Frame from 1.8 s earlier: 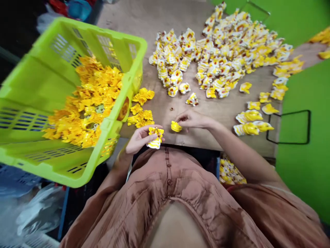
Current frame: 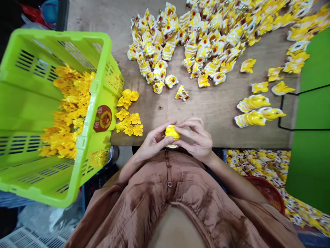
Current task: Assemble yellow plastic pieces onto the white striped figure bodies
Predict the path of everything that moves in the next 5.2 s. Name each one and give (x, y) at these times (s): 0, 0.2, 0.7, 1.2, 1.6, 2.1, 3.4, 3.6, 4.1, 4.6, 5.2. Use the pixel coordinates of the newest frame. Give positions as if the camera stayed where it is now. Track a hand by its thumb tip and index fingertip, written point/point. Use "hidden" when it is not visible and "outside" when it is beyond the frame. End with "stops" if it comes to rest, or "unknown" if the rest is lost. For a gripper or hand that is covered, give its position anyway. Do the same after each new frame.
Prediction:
left hand: (174, 139)/(178, 122) (175, 139)/(178, 123) (176, 140)/(179, 124) (173, 140)/(175, 124) (172, 142)/(176, 125) (175, 144)/(176, 126) (167, 133)/(176, 122) (167, 130)/(175, 122) (171, 137)/(176, 124) stops
right hand: (173, 140)/(172, 130) (173, 142)/(174, 128) (175, 142)/(179, 126) (175, 140)/(183, 122) (173, 143)/(176, 123) (175, 141)/(175, 126) (174, 141)/(175, 130) (173, 142)/(174, 131) (171, 141)/(170, 134) (172, 142)/(173, 134) (171, 143)/(176, 124)

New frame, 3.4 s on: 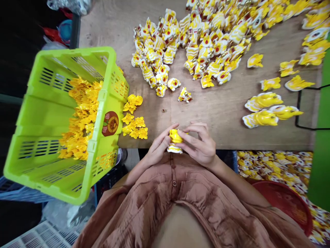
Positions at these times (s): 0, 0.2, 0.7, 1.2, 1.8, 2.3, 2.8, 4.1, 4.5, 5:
left hand: (170, 136)/(179, 125) (169, 133)/(178, 124) (173, 140)/(179, 127) (173, 141)/(178, 127) (172, 141)/(178, 130) (174, 144)/(179, 132) (175, 142)/(181, 132) (178, 144)/(182, 130) stops
right hand: (177, 144)/(177, 133) (176, 145)/(176, 134) (175, 144)/(173, 137) (176, 145)/(175, 137) (174, 145)/(178, 127) (177, 147)/(174, 129) (177, 145)/(174, 128) (181, 146)/(183, 134) stops

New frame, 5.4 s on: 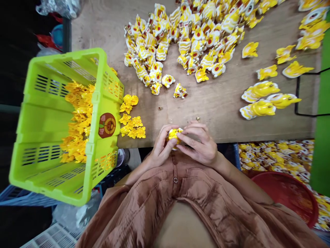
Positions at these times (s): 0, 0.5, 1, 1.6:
right hand: (178, 144)/(175, 135) (177, 144)/(171, 137) (175, 144)/(174, 124) (178, 147)/(172, 124)

